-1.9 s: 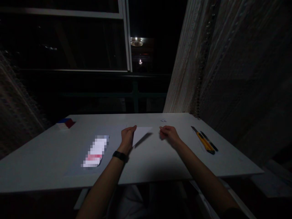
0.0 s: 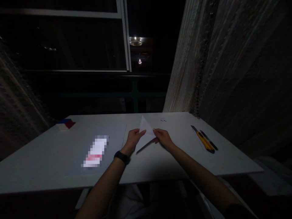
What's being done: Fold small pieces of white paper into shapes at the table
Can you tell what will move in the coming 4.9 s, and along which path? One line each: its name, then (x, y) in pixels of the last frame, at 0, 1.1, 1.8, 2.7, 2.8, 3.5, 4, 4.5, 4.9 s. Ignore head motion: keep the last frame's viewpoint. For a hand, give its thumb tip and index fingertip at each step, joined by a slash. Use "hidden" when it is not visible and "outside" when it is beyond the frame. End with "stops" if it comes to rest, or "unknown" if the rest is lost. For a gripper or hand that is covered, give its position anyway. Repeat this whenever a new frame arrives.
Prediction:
left hand: (147, 131)/(145, 133) (143, 127)/(144, 133) (143, 127)/(145, 132) (142, 127)/(144, 132) (142, 127)/(144, 132) (144, 128)/(145, 130) (145, 130)/(145, 131) stops

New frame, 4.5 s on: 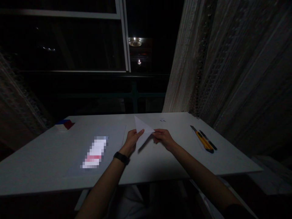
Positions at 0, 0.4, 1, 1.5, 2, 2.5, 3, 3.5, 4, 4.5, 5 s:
folded white paper sheet: (144, 131) (145, 132) (148, 129) (148, 129) (146, 129) (150, 134) (150, 138) (150, 140) (150, 135) (144, 130) (149, 136)
left hand: (145, 130)/(145, 131) (145, 131)/(145, 131) (151, 138)/(144, 131) (151, 136)/(144, 129) (135, 123)/(143, 125) (147, 134)/(147, 130) (148, 137)/(148, 132) (148, 138)/(148, 133) (143, 130)/(143, 128) (142, 128)/(139, 130) (149, 134)/(144, 125)
right hand: (153, 135)/(151, 132) (154, 135)/(152, 132) (156, 131)/(155, 129) (154, 133)/(153, 130) (156, 135)/(154, 132) (156, 137)/(153, 134) (155, 139)/(152, 134) (156, 139)/(153, 136) (157, 134)/(154, 130) (151, 142)/(147, 130) (152, 133)/(150, 134)

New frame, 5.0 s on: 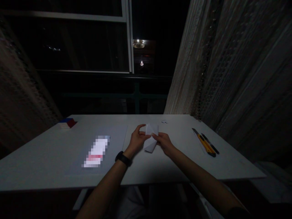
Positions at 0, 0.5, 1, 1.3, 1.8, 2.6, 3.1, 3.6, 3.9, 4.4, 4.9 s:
folded white paper sheet: (151, 137) (153, 132) (151, 130) (151, 131) (151, 131) (151, 132) (152, 132) stops
left hand: (151, 135)/(145, 126) (150, 133)/(149, 127) (148, 132)/(146, 126) (145, 131)/(146, 126) (146, 131)/(148, 126) (145, 132)/(148, 127) (146, 132)/(148, 127) (146, 133)/(149, 127) (148, 133)/(149, 128) stops
right hand: (153, 134)/(151, 135) (154, 131)/(153, 131) (152, 127)/(151, 128) (151, 129)/(150, 129) (151, 130)/(150, 130) (152, 129)/(151, 128) (155, 127)/(153, 127) stops

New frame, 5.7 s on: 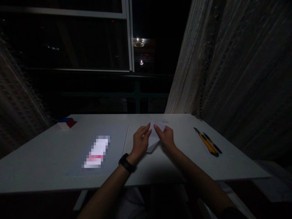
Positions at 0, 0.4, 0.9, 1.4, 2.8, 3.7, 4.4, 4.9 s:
left hand: (151, 131)/(152, 124) (151, 131)/(152, 124) (150, 131)/(152, 125) (148, 130)/(149, 125) (146, 130)/(146, 126) (147, 130)/(147, 127) stops
right hand: (155, 127)/(155, 127) (155, 127)/(154, 127) (158, 122)/(157, 123) (155, 122)/(155, 124) (151, 127)/(150, 127) (154, 124)/(154, 125) (156, 123)/(157, 120) (158, 122)/(158, 120)

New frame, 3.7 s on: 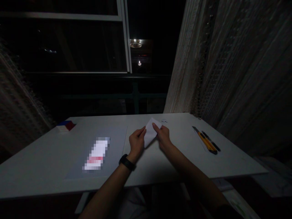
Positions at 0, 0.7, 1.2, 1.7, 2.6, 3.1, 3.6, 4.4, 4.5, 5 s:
left hand: (146, 131)/(146, 127) (146, 131)/(146, 127) (147, 132)/(148, 128) (148, 132)/(149, 127) (144, 130)/(144, 127) (140, 129)/(139, 125) (140, 129)/(139, 126) (142, 129)/(141, 125) stops
right hand: (153, 124)/(153, 125) (155, 124)/(156, 120) (156, 122)/(157, 121) (156, 122)/(157, 121) (151, 126)/(154, 123) (146, 132)/(147, 136) stops

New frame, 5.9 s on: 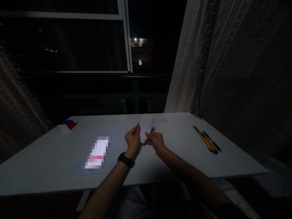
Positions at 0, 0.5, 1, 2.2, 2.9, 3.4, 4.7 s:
right hand: (145, 133)/(147, 137) (144, 134)/(145, 139) (145, 134)/(147, 138) (142, 135)/(144, 140) (140, 139)/(144, 143) (141, 137)/(143, 143) (150, 129)/(153, 133)

